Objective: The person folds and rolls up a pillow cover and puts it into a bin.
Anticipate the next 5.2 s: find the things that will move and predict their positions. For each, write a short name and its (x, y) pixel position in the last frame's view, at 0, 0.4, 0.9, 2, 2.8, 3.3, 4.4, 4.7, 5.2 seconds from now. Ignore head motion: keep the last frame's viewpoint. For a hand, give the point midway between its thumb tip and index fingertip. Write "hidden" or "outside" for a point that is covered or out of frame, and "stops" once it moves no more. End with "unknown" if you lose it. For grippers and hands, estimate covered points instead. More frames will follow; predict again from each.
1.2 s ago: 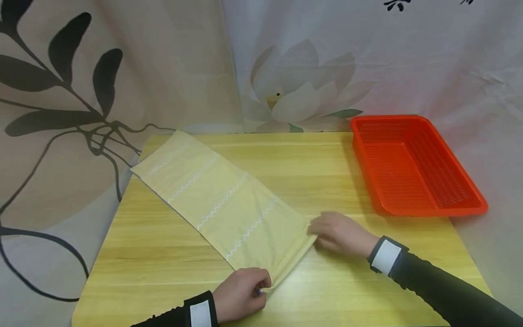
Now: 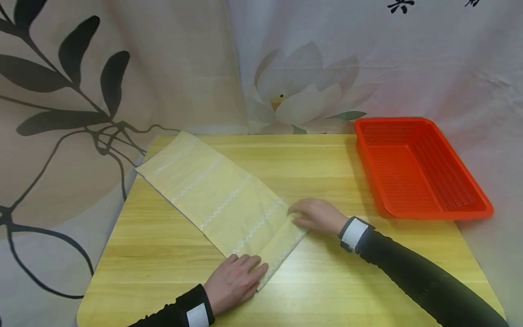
yellow pillow cover: (222, 201) (222, 200) (221, 200) (221, 201) (221, 202) (221, 202) (211, 200) stops
left hand: (259, 275) (253, 278) (259, 284) (256, 284) (252, 281) (246, 281) (234, 262) (227, 257) (231, 264)
right hand: (288, 216) (300, 219) (294, 227) (295, 224) (296, 223) (296, 224) (275, 210) (269, 209) (269, 212)

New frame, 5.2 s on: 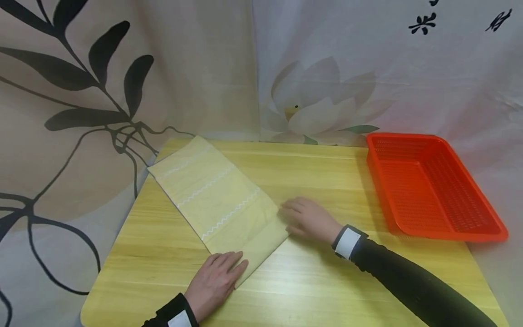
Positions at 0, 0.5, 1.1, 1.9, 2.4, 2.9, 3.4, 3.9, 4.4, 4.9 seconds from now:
yellow pillow cover: (220, 204) (219, 205) (219, 205) (218, 206) (223, 211) (239, 217) (260, 220) (278, 218) stops
left hand: (239, 270) (236, 269) (241, 279) (216, 221) (212, 207) (226, 213) (248, 215) (266, 213) (267, 213) (256, 265)
right hand: (280, 220) (281, 236) (274, 238) (271, 249) (276, 257) (284, 276) (293, 295) (296, 304) (295, 299) (304, 299)

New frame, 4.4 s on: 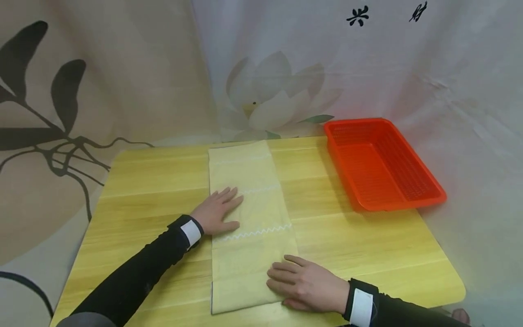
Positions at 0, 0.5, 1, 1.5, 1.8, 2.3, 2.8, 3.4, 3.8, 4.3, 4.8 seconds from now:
yellow pillow cover: (249, 216) (248, 215) (248, 216) (249, 215) (248, 211) (248, 207) stops
left hand: (237, 212) (231, 267) (223, 303) (221, 294) (219, 281) (219, 269) (221, 261) (222, 269) stops
right hand: (273, 292) (282, 289) (290, 290) (293, 284) (291, 271) (290, 262) (288, 266) (281, 256) (280, 256) (280, 269) (279, 270)

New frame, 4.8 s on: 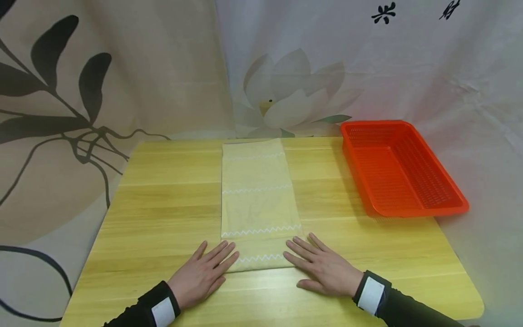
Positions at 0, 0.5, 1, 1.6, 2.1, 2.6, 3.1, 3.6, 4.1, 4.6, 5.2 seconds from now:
yellow pillow cover: (259, 202) (258, 202) (258, 202) (257, 201) (258, 193) (258, 192) stops
left hand: (229, 265) (227, 266) (225, 265) (224, 258) (224, 241) (224, 233) (224, 229) (232, 237) (230, 244) (230, 240) (233, 236)
right hand: (288, 269) (293, 260) (296, 257) (295, 244) (297, 230) (296, 239) (293, 242) (292, 239) (288, 231) stops

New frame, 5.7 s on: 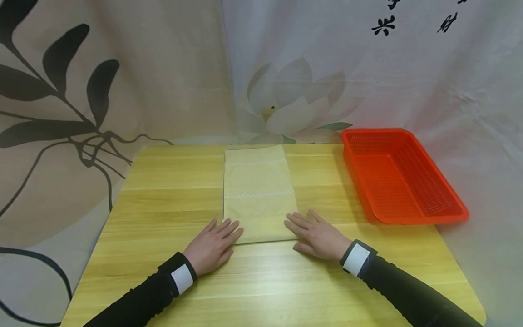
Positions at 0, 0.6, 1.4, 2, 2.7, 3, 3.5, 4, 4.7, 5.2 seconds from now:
left hand: (235, 239) (234, 238) (229, 238) (226, 232) (227, 227) (227, 225) (228, 219) (227, 216) (229, 220) (228, 228)
right hand: (287, 235) (286, 235) (289, 239) (288, 229) (286, 221) (287, 219) (287, 217) (288, 215) (286, 225) (284, 216)

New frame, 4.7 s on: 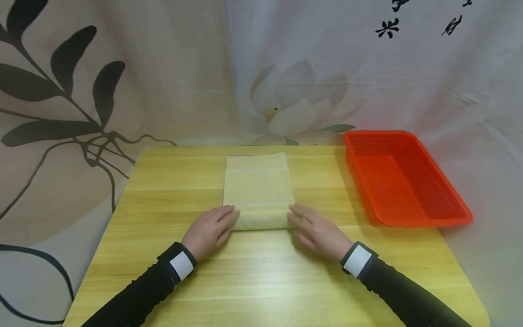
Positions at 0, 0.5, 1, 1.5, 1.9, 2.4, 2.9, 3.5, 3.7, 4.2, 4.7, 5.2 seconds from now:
right hand: (289, 226) (286, 217) (283, 215) (281, 217) (276, 225) (276, 225) (277, 224) (285, 217) (285, 217) (283, 217) (284, 214) (285, 220)

